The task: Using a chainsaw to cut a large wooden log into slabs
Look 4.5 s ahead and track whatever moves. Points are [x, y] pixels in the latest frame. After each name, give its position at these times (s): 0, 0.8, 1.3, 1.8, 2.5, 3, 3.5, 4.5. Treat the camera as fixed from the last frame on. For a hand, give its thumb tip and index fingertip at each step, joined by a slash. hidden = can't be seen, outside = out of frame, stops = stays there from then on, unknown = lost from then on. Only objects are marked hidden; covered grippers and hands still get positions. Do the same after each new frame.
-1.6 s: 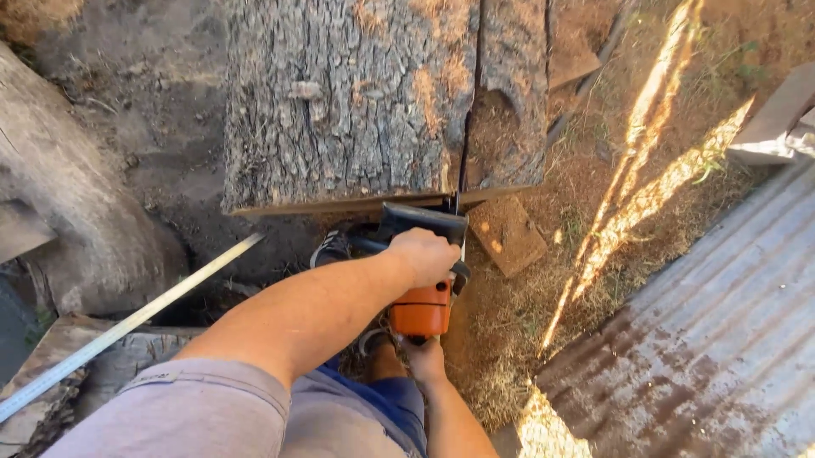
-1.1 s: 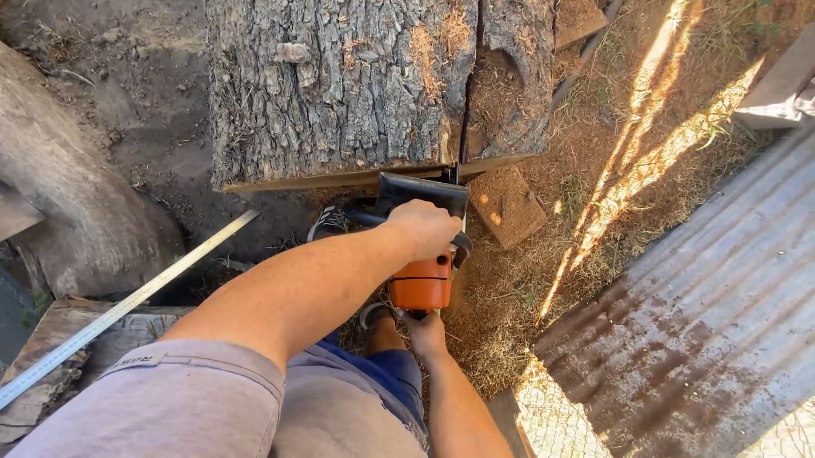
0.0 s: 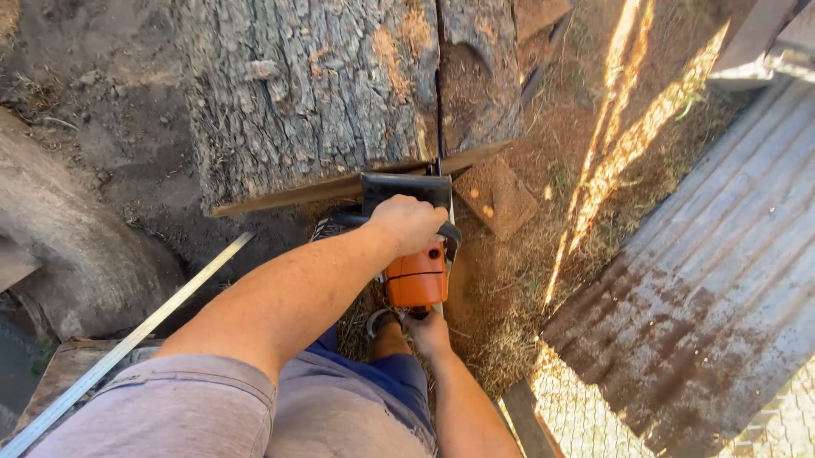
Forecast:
left hand: [441, 239]/[437, 223] [432, 227]/[433, 222] [442, 232]/[442, 212] [467, 246]/[437, 231] [464, 260]/[435, 246] [465, 255]/[437, 243] [465, 262]/[440, 248] [441, 242]/[434, 230]
right hand: [403, 308]/[410, 312] [403, 316]/[411, 321] [406, 317]/[410, 322] [410, 302]/[431, 276] [413, 306]/[414, 297] [412, 305]/[418, 290] [408, 297]/[416, 284] [410, 296]/[421, 289]

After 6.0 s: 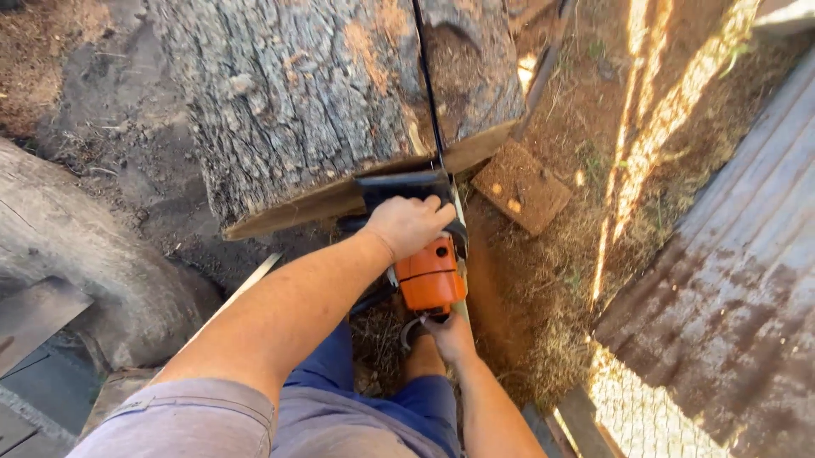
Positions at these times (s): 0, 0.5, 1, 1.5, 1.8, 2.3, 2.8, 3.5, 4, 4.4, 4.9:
orange chainsaw: [428, 261] [427, 259] [433, 270] [436, 275] [437, 274] [434, 264] [429, 262] stops
left hand: [443, 233]/[446, 209] [450, 238]/[461, 207] [461, 251]/[456, 233] [457, 260]/[467, 233] [451, 253]/[466, 234] [449, 241]/[448, 233] [438, 228]/[446, 226] [443, 231]/[454, 214] [441, 228]/[461, 210] [436, 227]/[466, 214] [441, 229]/[470, 215]
right hand: [421, 314]/[429, 311] [422, 317]/[434, 297] [430, 309]/[439, 303] [433, 304]/[441, 291] [433, 299]/[442, 285] [428, 308]/[436, 298] [425, 310]/[428, 313] [425, 298]/[429, 301] [423, 306]/[429, 307] [422, 308]/[426, 308] [427, 305]/[433, 307]

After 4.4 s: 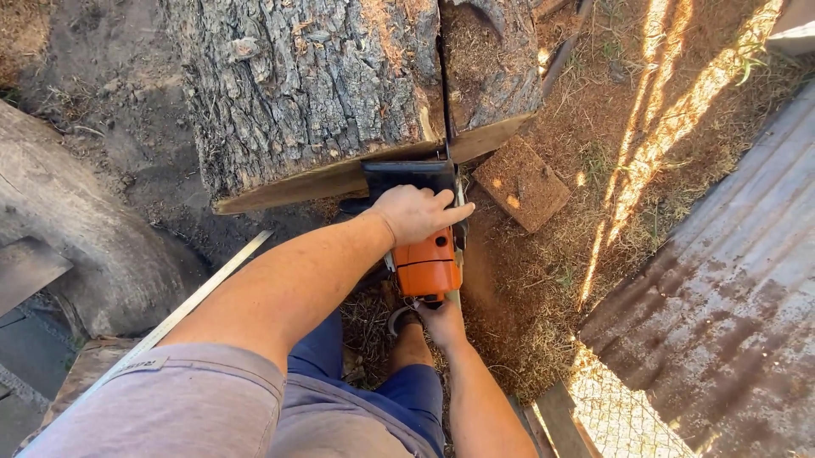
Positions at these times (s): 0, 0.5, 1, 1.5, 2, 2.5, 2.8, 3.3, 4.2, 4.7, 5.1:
left hand: [441, 218]/[473, 206] [446, 220]/[477, 208] [448, 221]/[476, 209] [454, 222]/[480, 214] [453, 226]/[479, 215] [452, 220]/[480, 212] [451, 218]/[480, 211] [448, 216]/[484, 213] [444, 232]/[481, 229] [442, 215]/[484, 211] [452, 223]/[480, 216]
right hand: [417, 298]/[421, 299] [423, 296]/[429, 299] [423, 302]/[429, 313] [422, 307]/[428, 316] [423, 311]/[429, 315] [421, 314]/[427, 320] [421, 314]/[427, 322] [432, 304]/[435, 306] [426, 292]/[430, 293] [425, 294]/[432, 301] [426, 293]/[430, 302]

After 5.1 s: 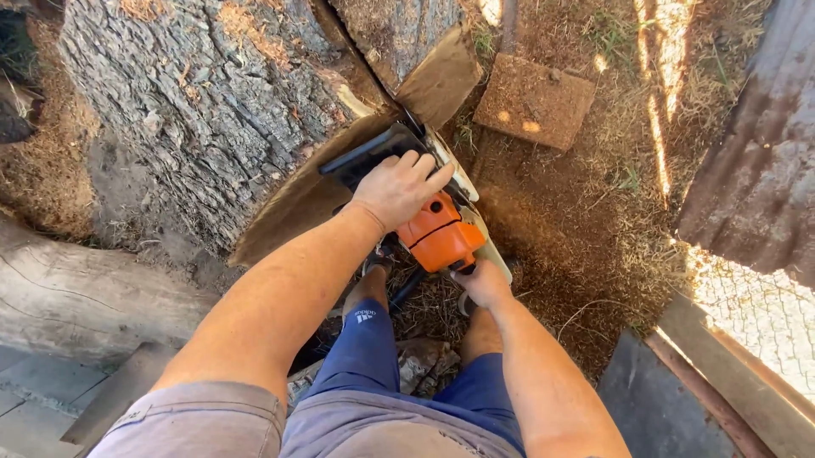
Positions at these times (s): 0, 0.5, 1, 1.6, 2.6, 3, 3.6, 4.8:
left hand: [431, 185]/[454, 163] [438, 183]/[455, 166] [437, 182]/[459, 165] [432, 181]/[456, 164] [428, 176]/[455, 158] [433, 177]/[467, 160] [439, 189]/[474, 171] [443, 193]/[452, 172]
right hand: [451, 264]/[462, 270] [450, 270]/[467, 273] [456, 273]/[467, 274] [454, 281]/[465, 281] [456, 284]/[467, 283] [458, 270]/[469, 268] [458, 265]/[469, 259] [451, 268]/[465, 241]

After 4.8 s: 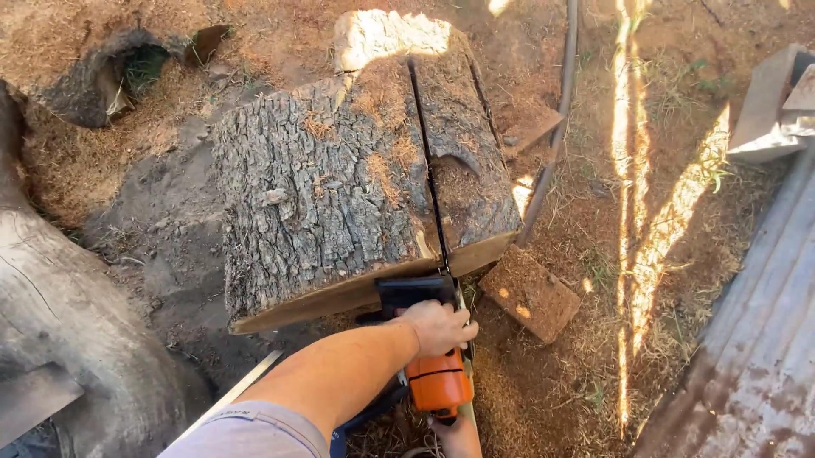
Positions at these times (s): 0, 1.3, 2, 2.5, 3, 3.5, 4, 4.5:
right hand: [429, 415]/[448, 393] [435, 409]/[440, 417] [429, 413]/[439, 429] [431, 410]/[438, 424] [435, 420]/[440, 432] [437, 411]/[441, 419] [437, 407]/[444, 412] [429, 405]/[442, 403]

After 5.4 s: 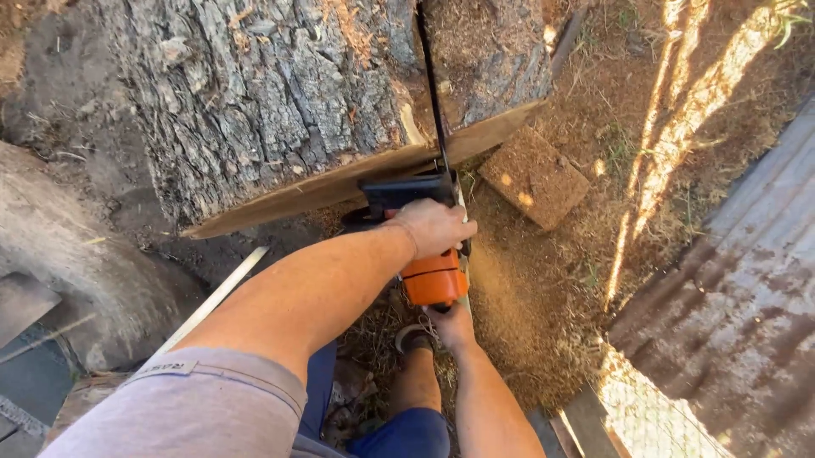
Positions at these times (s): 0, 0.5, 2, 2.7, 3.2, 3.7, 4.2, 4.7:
right hand: [423, 304]/[432, 307] [425, 302]/[431, 307] [428, 305]/[431, 313] [429, 306]/[441, 323] [427, 308]/[438, 324] stops

